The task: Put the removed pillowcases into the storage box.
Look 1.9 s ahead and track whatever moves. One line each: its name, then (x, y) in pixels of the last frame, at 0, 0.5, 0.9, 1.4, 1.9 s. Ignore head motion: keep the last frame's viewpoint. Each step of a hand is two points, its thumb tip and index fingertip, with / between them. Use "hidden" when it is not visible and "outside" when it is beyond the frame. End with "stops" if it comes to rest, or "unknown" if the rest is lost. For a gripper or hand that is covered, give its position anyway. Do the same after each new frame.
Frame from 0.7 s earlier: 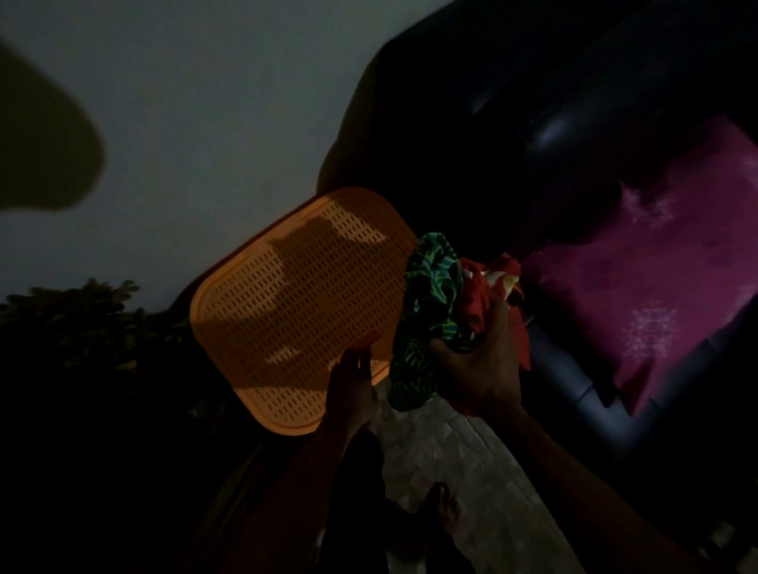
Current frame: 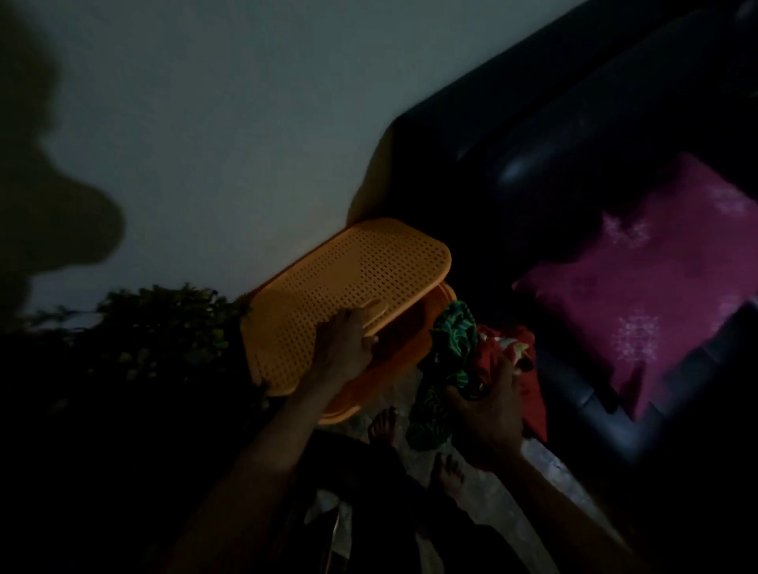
orange perforated box lid: (343, 302) (329, 252) (332, 253) (355, 311) (356, 314)
bundle of green and red pillowcases: (476, 365) (349, 322) (362, 324) hidden hidden
left hand: (371, 338)/(367, 315) (324, 261)/(321, 249) (325, 258)/(320, 247) (390, 370)/(377, 345) (397, 385)/(391, 342)
right hand: (443, 384)/(491, 347) (337, 345)/(350, 296) (359, 345)/(361, 309) (437, 371)/(449, 333) (439, 357)/(450, 311)

